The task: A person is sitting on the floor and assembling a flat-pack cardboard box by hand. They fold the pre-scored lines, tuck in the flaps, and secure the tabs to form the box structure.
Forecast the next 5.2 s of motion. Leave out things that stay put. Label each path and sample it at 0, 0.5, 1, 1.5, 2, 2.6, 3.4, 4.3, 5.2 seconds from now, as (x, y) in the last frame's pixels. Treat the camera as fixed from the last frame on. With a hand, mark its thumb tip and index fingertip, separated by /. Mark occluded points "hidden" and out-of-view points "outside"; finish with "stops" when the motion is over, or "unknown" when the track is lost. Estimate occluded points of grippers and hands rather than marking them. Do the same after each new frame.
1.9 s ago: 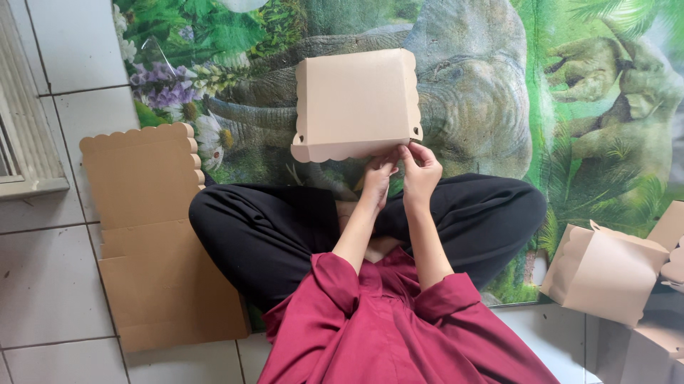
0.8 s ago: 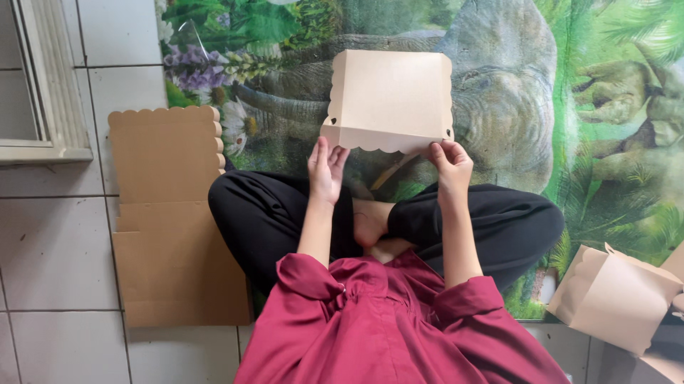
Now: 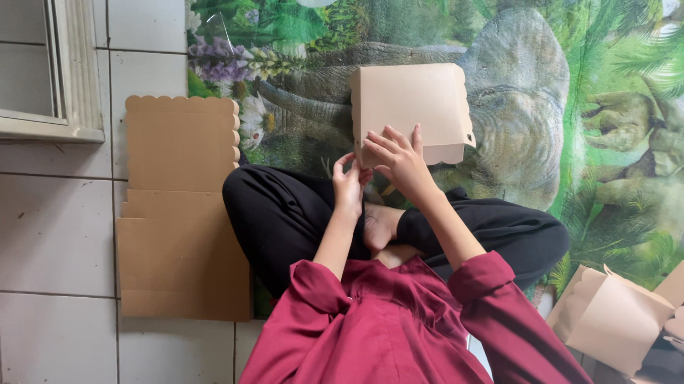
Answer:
scalloped cardboard box: (411, 112) (413, 111) (419, 108) (422, 104) (425, 104) (423, 103) (422, 103) (425, 96) (425, 98)
left hand: (358, 158)/(353, 154) (362, 147)/(362, 149) (368, 147)/(370, 153) (372, 150)/(373, 156) (382, 148)/(383, 154) (393, 156)/(390, 153) (386, 156)/(383, 159) (391, 153)/(390, 150) (391, 157)/(390, 155)
right hand: (380, 171)/(366, 142) (364, 170)/(376, 143) (386, 153)/(402, 117) (391, 176)/(424, 162) (392, 161)/(397, 159) (397, 168)/(401, 166) (389, 164)/(391, 161) (398, 156)/(402, 157) (395, 159)/(401, 162)

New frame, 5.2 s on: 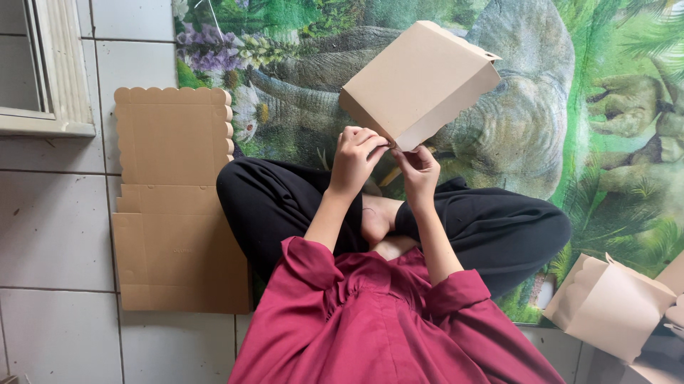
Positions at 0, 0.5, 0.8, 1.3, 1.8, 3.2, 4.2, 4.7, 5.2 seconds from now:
right hand: (390, 149)/(396, 152) (387, 150)/(396, 152) (391, 151)/(399, 151) (393, 148)/(397, 146) (391, 150)/(396, 142) (391, 147)/(401, 145) (398, 150)/(402, 150) (405, 142)/(405, 141) (403, 148)/(408, 149)

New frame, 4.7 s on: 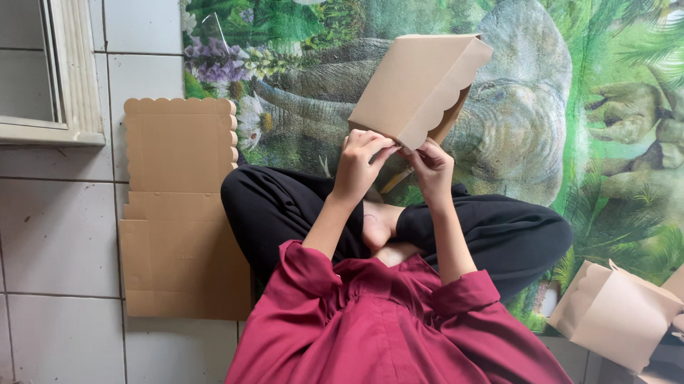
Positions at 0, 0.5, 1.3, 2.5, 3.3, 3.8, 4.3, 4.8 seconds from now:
scalloped cardboard box: (420, 91) (422, 93) (423, 78) (432, 90) (433, 97) (414, 100) stops
left hand: (396, 149)/(394, 147) (394, 150)/(391, 150) (405, 140)/(401, 137) (398, 146)/(391, 143) (398, 154)/(397, 148) (379, 138)/(376, 139) (377, 159)/(347, 152) (383, 150)/(382, 148)
right hand: (404, 148)/(404, 147) (402, 153)/(407, 155) (419, 136)/(415, 139) (406, 149)/(413, 145) (405, 157)/(411, 157) (410, 150)/(408, 146) (391, 152)/(399, 155) (390, 155)/(398, 156)

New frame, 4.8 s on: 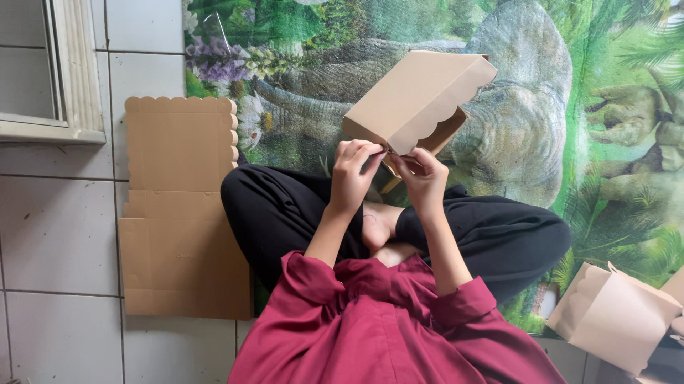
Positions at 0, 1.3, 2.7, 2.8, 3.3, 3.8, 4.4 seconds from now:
left hand: (384, 153)/(382, 150) (386, 161)/(381, 159) (396, 162)/(393, 148) (390, 154)/(397, 144) (413, 160)/(413, 158) (415, 170)/(415, 162) (399, 168)/(402, 166)
right hand: (391, 158)/(399, 158) (397, 166)/(408, 171) (406, 162)/(414, 161) (406, 166)/(414, 164) (414, 175)/(418, 168) (409, 178)/(413, 168) (412, 181)/(413, 179)

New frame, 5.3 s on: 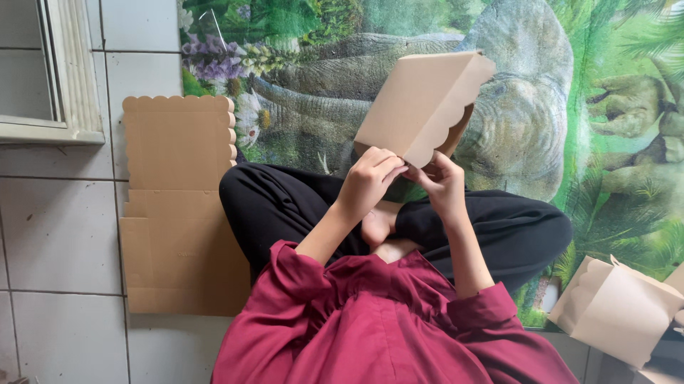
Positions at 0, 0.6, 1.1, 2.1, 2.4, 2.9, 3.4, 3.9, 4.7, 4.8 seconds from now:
scalloped cardboard box: (424, 107) (422, 118) (420, 121) (417, 122) (415, 122) (390, 131) (385, 116) (384, 108) stops
left hand: (405, 164)/(400, 165) (402, 182)/(399, 178) (389, 172)/(387, 172) (387, 181)/(384, 180) (386, 181)/(378, 182) (341, 171)/(338, 164) (315, 113)/(318, 107) (332, 148)/(333, 141) (403, 170)/(397, 163) (403, 171)/(397, 166)
right hand: (402, 169)/(409, 163) (411, 181)/(417, 182) (418, 177)/(420, 176) (389, 179)/(399, 173) (393, 177)/(398, 167) (477, 150)/(467, 149) (448, 153)/(445, 146) (416, 159)/(426, 150) (433, 157)/(439, 155) (437, 162)/(448, 158)

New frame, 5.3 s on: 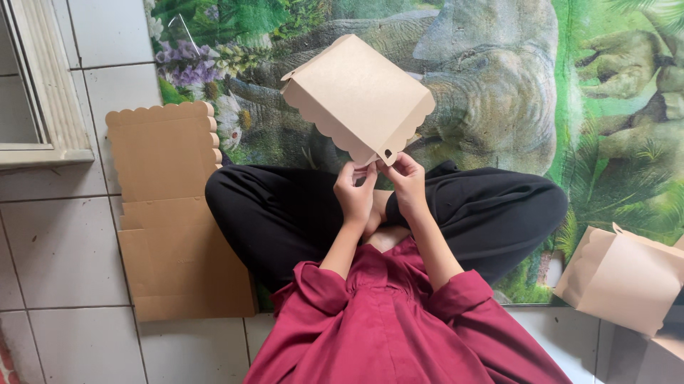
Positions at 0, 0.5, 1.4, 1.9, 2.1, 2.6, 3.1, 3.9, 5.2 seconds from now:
scalloped cardboard box: (358, 98) (351, 92) (356, 89) (356, 88) (359, 83) stops
left hand: (374, 164)/(367, 168) (363, 157)/(360, 160) (369, 159)/(366, 158) (376, 151)/(371, 154) (386, 145)/(383, 148) (393, 144)/(387, 146) (391, 147)/(387, 147) (385, 149)/(380, 148) (384, 142)/(381, 139)
right hand: (376, 160)/(381, 159) (368, 156)/(370, 158) (381, 161)/(390, 146) (393, 150)/(391, 154) (396, 147)/(391, 147) (395, 140)/(395, 143) (394, 139)/(394, 144) (388, 147)/(388, 150) (394, 136)/(395, 140)

